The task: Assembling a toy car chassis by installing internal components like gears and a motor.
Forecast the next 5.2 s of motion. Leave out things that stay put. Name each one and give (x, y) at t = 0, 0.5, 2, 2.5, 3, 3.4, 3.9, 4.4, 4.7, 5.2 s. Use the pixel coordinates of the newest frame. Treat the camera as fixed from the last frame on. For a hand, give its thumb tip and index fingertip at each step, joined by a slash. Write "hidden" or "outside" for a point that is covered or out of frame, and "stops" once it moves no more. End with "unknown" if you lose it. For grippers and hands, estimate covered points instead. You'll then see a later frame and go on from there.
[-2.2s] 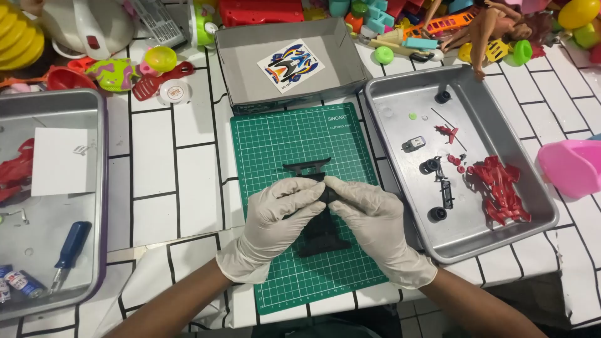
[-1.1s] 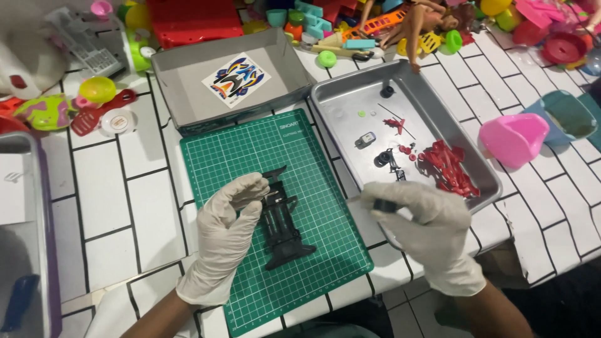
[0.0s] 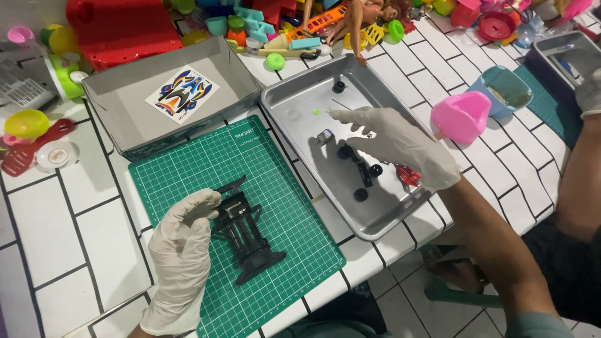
small silver and blue motor: (323, 137) (323, 137) (323, 137) (323, 137) (323, 137) (364, 98) (363, 110) (351, 117) (328, 135) (283, 171)
black toy wheel: (376, 170) (392, 145) (359, 146) stops
right hand: (351, 143)/(328, 109) (402, 150)/(385, 139) (390, 161)/(408, 149) (364, 153)/(354, 140) (347, 138)/(351, 134) (345, 107)/(344, 87) (360, 105)/(350, 97) (345, 135)/(344, 105) (318, 154)/(315, 125) (272, 190)/(268, 174)

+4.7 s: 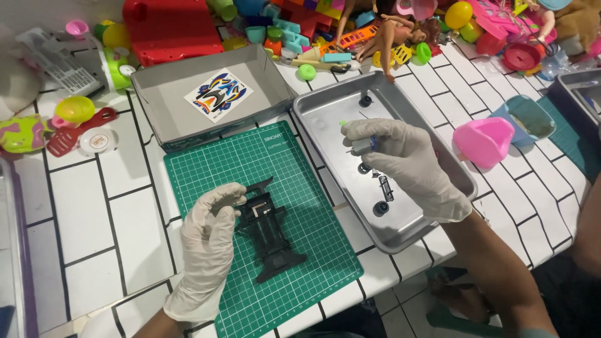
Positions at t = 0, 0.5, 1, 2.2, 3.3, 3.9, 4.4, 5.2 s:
small silver and blue motor: (362, 146) (312, 176) (297, 201) (257, 208) stops
black toy wheel: (365, 100) (365, 100) (365, 100) (365, 100) (365, 100) (365, 100) (365, 100) (345, 111)
thin metal axle: (387, 140) (387, 140) (387, 140) (387, 140) hidden (382, 136) (373, 120) (355, 91)
left hand: (233, 204)/(234, 187) (235, 204)/(236, 188) (244, 218)/(235, 185) (274, 249)/(244, 181) (269, 245)/(244, 178) (271, 244)/(247, 181) (271, 243)/(247, 182) (264, 221)/(245, 180)
right hand: (353, 162)/(353, 134) (302, 194)/(298, 177) (293, 209)/(296, 202) (259, 215)/(253, 209) (403, 127)/(390, 125) (389, 139)/(383, 145) (390, 131)/(384, 123) (344, 125)/(342, 105)

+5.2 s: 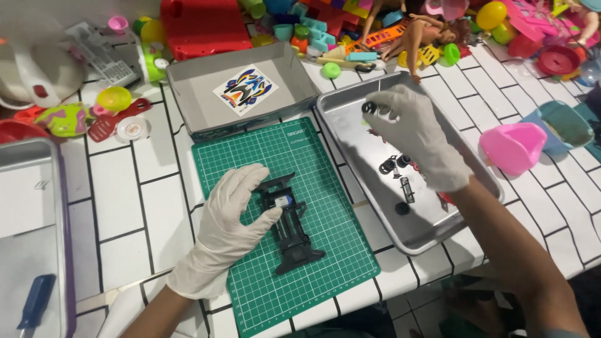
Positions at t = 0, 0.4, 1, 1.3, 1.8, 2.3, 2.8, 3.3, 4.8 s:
black toy car chassis: (288, 224) (288, 224) (288, 224) (288, 224) (288, 224) (288, 224) (288, 224) (288, 224) (267, 232)
black toy wheel: (369, 108) (275, 212) (263, 201) (265, 203) (268, 206) (267, 205) (268, 205) (276, 212) (313, 179)
thin metal axle: (379, 88) (343, 130) (278, 205) (279, 208) (277, 215) (278, 213) (281, 217) (287, 221) (295, 183)
left hand: (285, 212)/(269, 170) (278, 214)/(277, 201) (271, 204)/(268, 193) (275, 206)/(272, 195) (277, 213)/(271, 198) (274, 209)/(273, 198) (270, 217)/(268, 203) (280, 223)/(270, 218) (266, 228)/(261, 179)
right hand: (367, 122)/(367, 102) (287, 227)/(279, 197) (298, 202)/(285, 196) (297, 209)/(286, 202) (291, 207)/(289, 210) (291, 210)/(287, 215) (294, 229)/(281, 217) (311, 219)/(294, 218) (310, 184)/(308, 172)

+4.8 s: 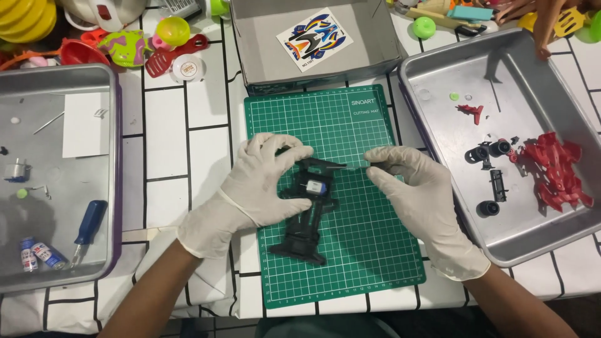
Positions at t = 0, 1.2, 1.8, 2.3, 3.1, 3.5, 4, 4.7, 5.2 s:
black toy wheel: (377, 169) (360, 187) (343, 182) (350, 182) (344, 185) (342, 181) (340, 178) (355, 180) (354, 180)
thin metal axle: (355, 169) (336, 181) (319, 178) (323, 180) (319, 183) (319, 181) (320, 179) (330, 180) (329, 179)
small green gear: (454, 97) (454, 97) (454, 97) (454, 97) hidden hidden (312, 174) (307, 182) (309, 181)
left hand: (308, 206)/(312, 151) (308, 203)/(299, 153) (303, 212)/(297, 156) (302, 214)/(297, 152) (280, 191)/(289, 140) (318, 191)/(308, 179) (305, 179)/(307, 167) (302, 182)/(310, 175) (306, 178)/(311, 167)
right hand: (369, 170)/(370, 156) (345, 191)/(343, 175) (340, 189)/(335, 170) (348, 191)/(348, 159) (474, 89)/(458, 97) (323, 187)/(329, 160) (345, 185)/(341, 163) (355, 190)/(352, 172) (353, 190)/(350, 170)

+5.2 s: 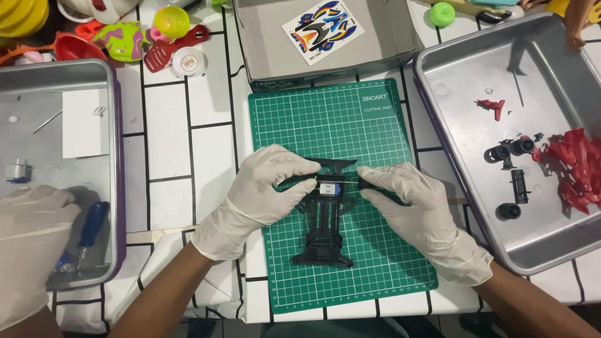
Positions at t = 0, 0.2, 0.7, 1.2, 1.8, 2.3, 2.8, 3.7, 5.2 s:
black toy car chassis: (326, 212) (326, 212) (326, 212) (326, 212) (326, 212) (326, 212) (323, 215) (296, 202) (299, 202)
black toy wheel: (364, 183) (363, 183) (363, 184) (364, 181) (362, 183) (363, 185) (360, 187) (331, 230) (326, 228)
thin metal axle: (338, 182) (337, 182) (337, 182) (337, 181) (336, 183) (335, 183) (332, 184) (323, 206) (322, 202)
left hand: (313, 182)/(319, 170) (309, 178)/(317, 169) (313, 181)/(317, 170) (320, 178)/(318, 179) (315, 181)/(317, 180) (318, 179)/(316, 179) (318, 183)/(314, 183) (325, 249)/(317, 181) (326, 244)/(320, 181)
right hand: (363, 193)/(360, 173) (363, 193)/(359, 172) (358, 193)/(357, 172) (360, 191)/(360, 169) (365, 192)/(359, 169) (360, 194)/(358, 176) (359, 196)/(359, 182) (331, 232)/(328, 205) (333, 235)/(324, 176)

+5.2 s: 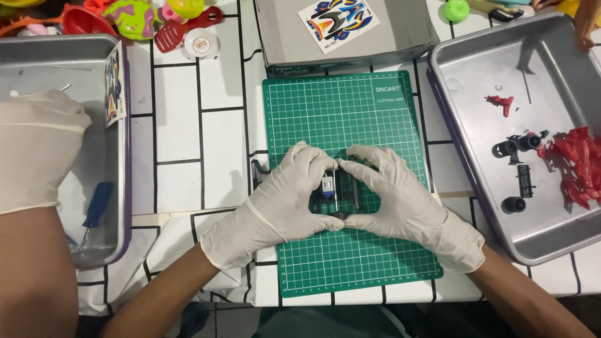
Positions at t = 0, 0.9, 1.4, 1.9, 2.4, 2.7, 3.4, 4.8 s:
black toy wheel: (339, 216) (339, 216) (339, 214) (357, 193) (360, 188) (348, 212) (336, 227) (334, 207)
thin metal axle: (336, 191) (337, 192) (332, 188) (337, 176) (339, 173) (335, 186) (333, 201) (336, 182)
left hand: (340, 232)/(336, 169) (337, 230)/(336, 168) (342, 239)/(327, 168) (331, 209)/(320, 161) (332, 202)/(321, 156) (312, 211)/(321, 174) (340, 247)/(330, 178) (337, 217)/(327, 151)
right hand: (345, 224)/(338, 165) (344, 224)/(338, 155) (347, 217)/(349, 176) (350, 202)/(361, 180) (357, 196)/(364, 188) (342, 218)/(360, 191) (336, 239)/(338, 170) (547, 130)/(567, 149)

